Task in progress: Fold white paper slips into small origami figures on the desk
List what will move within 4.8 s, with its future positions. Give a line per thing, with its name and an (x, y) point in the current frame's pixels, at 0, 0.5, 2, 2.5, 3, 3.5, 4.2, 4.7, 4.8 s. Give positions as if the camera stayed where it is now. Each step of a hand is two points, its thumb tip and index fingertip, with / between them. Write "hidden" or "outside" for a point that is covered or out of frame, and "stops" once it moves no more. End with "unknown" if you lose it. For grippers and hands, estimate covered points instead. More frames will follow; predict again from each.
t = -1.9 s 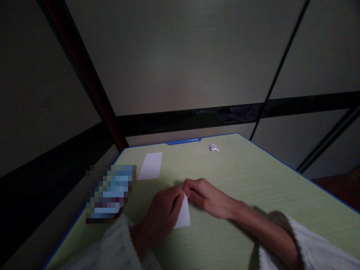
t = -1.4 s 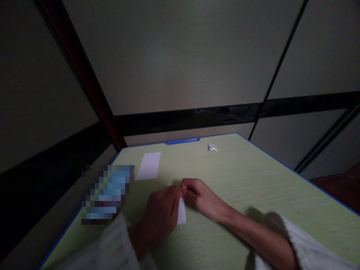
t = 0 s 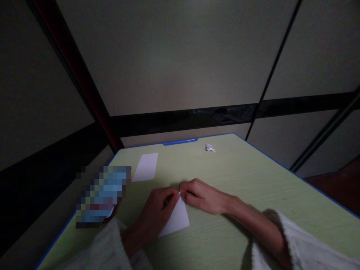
folded white paper slip: (178, 217) (178, 218) (177, 213) (177, 214) (178, 212) (178, 213) (178, 211) (176, 209) (177, 208)
left hand: (179, 194)/(177, 208) (175, 195)/(176, 206) (179, 192)/(176, 203) (179, 193)/(175, 202) (180, 192)/(176, 200) (179, 193)/(176, 203) stops
right hand: (185, 196)/(189, 203) (182, 195)/(186, 203) (181, 191)/(186, 199) (180, 190)/(185, 199) (181, 189)/(187, 199) (180, 190)/(185, 198) (179, 189)/(184, 198) (180, 192)/(186, 200) (180, 192)/(185, 200)

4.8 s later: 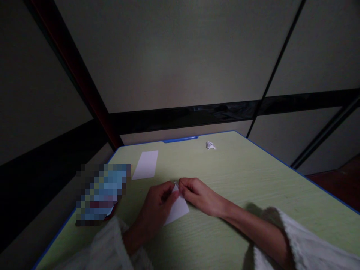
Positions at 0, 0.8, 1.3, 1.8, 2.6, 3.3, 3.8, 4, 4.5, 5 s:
folded white paper slip: (177, 207) (178, 205) (176, 205) (176, 200) (177, 201) (175, 197) (173, 196) (174, 196) (173, 194) (173, 192)
left hand: (179, 191)/(174, 202) (179, 193)/(174, 205) (178, 192)/(172, 202) (180, 189)/(178, 193) (178, 192)/(175, 203) (179, 191)/(178, 199) (181, 190)/(180, 197) (181, 192)/(180, 199) stops

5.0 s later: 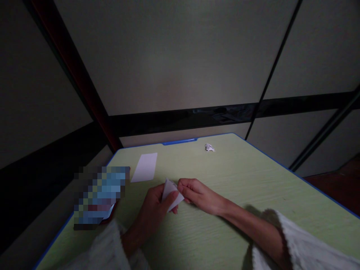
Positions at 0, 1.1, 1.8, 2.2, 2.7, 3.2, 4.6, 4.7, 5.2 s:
thin torn white paper strip: hidden hidden hidden hidden hidden hidden (174, 177) (175, 177) (198, 150)
left hand: (179, 191)/(177, 203) (181, 194)/(178, 207) (179, 196)/(175, 209) (180, 197)/(178, 211) (179, 199)/(178, 215) (179, 197)/(177, 214) (177, 197)/(174, 213) (177, 196)/(174, 212) (182, 194)/(179, 212)
right hand: (178, 189)/(184, 201) (176, 191)/(181, 202) (179, 194)/(183, 203) (180, 189)/(184, 199) (180, 195)/(183, 204) (181, 195)/(184, 204) (176, 191)/(180, 200) (178, 189)/(183, 195) (188, 166)/(188, 169)

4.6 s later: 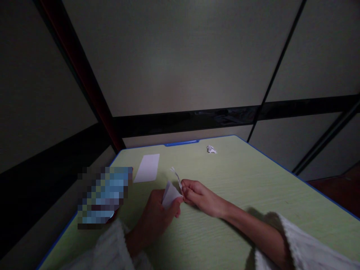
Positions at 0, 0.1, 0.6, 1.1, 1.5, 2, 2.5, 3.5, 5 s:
folded white paper slip: (171, 195) (171, 194) (173, 190) (178, 182) (179, 178) (182, 193) (174, 193) (185, 204) (175, 177)
thin torn white paper strip: (178, 178) (178, 178) (201, 152) stops
left hand: (180, 198)/(177, 214) (179, 197)/(177, 213) (184, 195)/(181, 213) (173, 180)/(182, 192) (180, 186)/(183, 190) (181, 188)/(179, 201) (168, 177)/(170, 190) (174, 181)/(179, 193) (156, 172)/(157, 192)
right hand: (179, 192)/(183, 201) (180, 190)/(186, 196) (191, 168)/(191, 170) (183, 177)/(188, 181) (182, 183)/(184, 179) (179, 189)/(181, 182) (181, 190)/(183, 197) (182, 192)/(185, 189) (190, 171)/(188, 175)

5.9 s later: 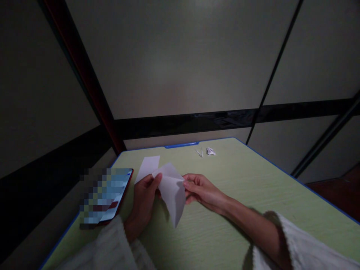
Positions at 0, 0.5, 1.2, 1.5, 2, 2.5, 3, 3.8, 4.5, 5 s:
folded white paper slip: (173, 191) (188, 195) (178, 196) (177, 196) (177, 194) (181, 188) (181, 191) (178, 192) (182, 190) (183, 190)
left hand: (162, 175)/(161, 185) (172, 187)/(176, 182) (177, 188)/(167, 174) (176, 189)/(175, 188) (170, 189)/(180, 184) (181, 191)/(180, 199) (175, 184)/(174, 196) (180, 190)/(181, 197) (183, 190)/(185, 194) (178, 185)/(183, 192)
right hand: (183, 184)/(180, 185) (186, 183)/(186, 179) (180, 193)/(185, 190) (180, 189)/(184, 189) (182, 189)/(184, 185) (181, 191)/(185, 191) (177, 191)/(174, 205) (180, 196)/(179, 199) (183, 191)/(186, 197) (186, 192)/(188, 198)

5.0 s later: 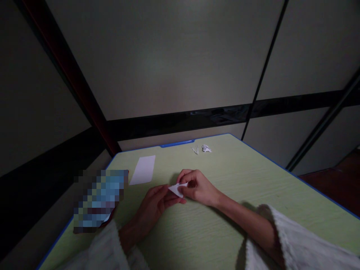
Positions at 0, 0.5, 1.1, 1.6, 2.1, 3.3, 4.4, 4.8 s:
folded white paper slip: (177, 189) (178, 190) (177, 183) (176, 186) (177, 185) (176, 188) (175, 180) (175, 180)
left hand: (171, 183)/(177, 191) (178, 190)/(180, 194) (170, 187)/(176, 192) (171, 186)/(176, 195) (171, 185)/(176, 195) (172, 188)/(178, 197) (174, 189)/(177, 196) (173, 190)/(176, 199)
right hand: (180, 190)/(182, 196) (180, 191)/(178, 196) (171, 188)/(178, 189) (178, 176)/(182, 188) (186, 170)/(180, 172) (183, 180)/(188, 183) (176, 180)/(182, 193) (172, 189)/(176, 197)

